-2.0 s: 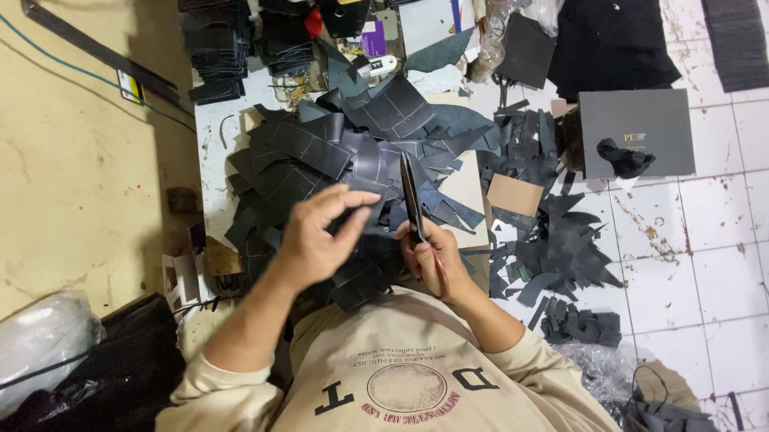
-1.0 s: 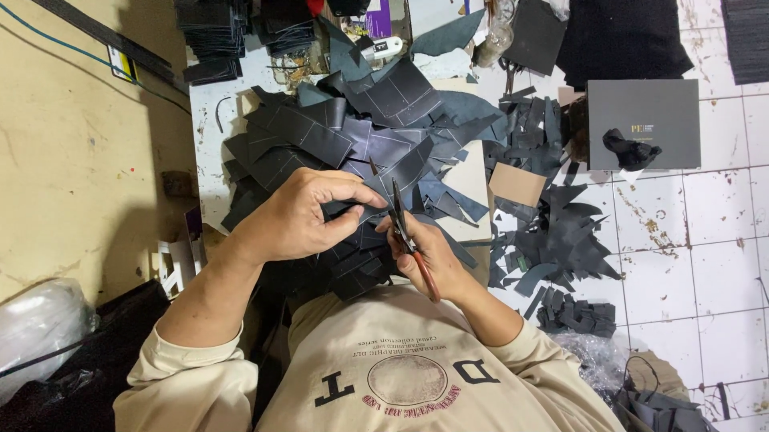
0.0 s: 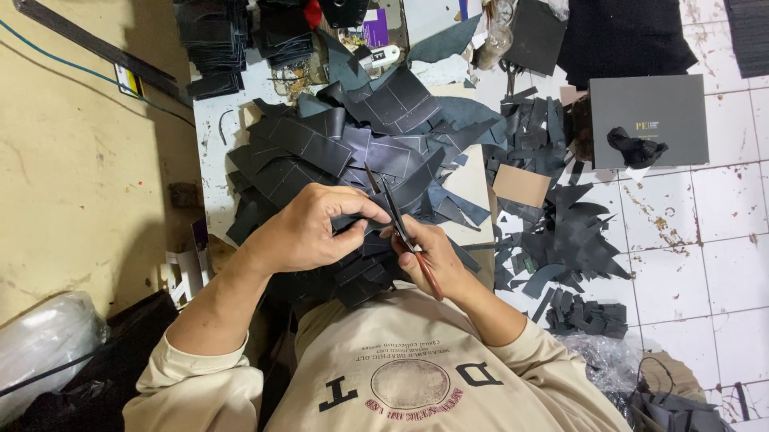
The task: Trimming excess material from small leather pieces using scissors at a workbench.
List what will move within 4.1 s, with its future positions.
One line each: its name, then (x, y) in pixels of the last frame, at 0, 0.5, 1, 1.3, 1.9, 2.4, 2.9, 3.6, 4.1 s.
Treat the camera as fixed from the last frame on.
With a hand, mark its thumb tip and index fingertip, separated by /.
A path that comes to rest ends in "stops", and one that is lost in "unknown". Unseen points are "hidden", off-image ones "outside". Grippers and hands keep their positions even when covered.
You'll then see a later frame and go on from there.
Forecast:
scissors with red-brown handles: (405, 240) (407, 238) (405, 224) (430, 205) (434, 193) (432, 199) (447, 188) (400, 237) (395, 244)
small square black leather piece: (356, 220) (362, 222) (347, 216) (269, 154) (285, 15) (273, 24) stops
long black leather strip: hidden hidden hidden hidden hidden (355, 186) (375, 191) (340, 173) (349, 170)
left hand: (363, 226)/(388, 225) (369, 230)/(392, 231) (355, 222)/(379, 211) (279, 160)/(269, 137) (288, 13)/outside (375, 167)/(384, 140) (361, 179)/(371, 170) (350, 196)/(341, 167) (361, 203)/(354, 174)
right hand: (401, 255)/(384, 240) (407, 248)/(394, 250) (405, 241)/(389, 237) (442, 211)/(405, 214) (441, 201)/(412, 203) (438, 205)/(408, 204) (429, 197)/(423, 177) (400, 260)/(374, 232) (387, 265)/(370, 232)

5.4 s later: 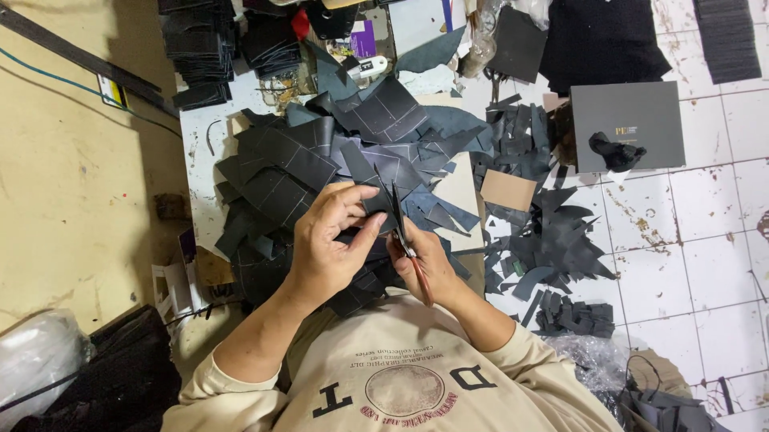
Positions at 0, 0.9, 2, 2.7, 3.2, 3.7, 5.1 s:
long black leather strip: (368, 186) (368, 188) (385, 201) (390, 205) (373, 210) (374, 214) (373, 218)
left hand: (378, 217)/(372, 191) (376, 219)/(371, 190) (389, 234)/(387, 207) (392, 238)/(394, 211) (354, 222)/(375, 218) (350, 226)/(376, 218) (358, 229)/(382, 220)
right hand: (398, 262)/(383, 248) (402, 269)/(382, 247) (408, 257)/(393, 248) (410, 257)/(396, 251) (414, 269)/(385, 249) (416, 273)/(384, 240) (403, 266)/(382, 246)

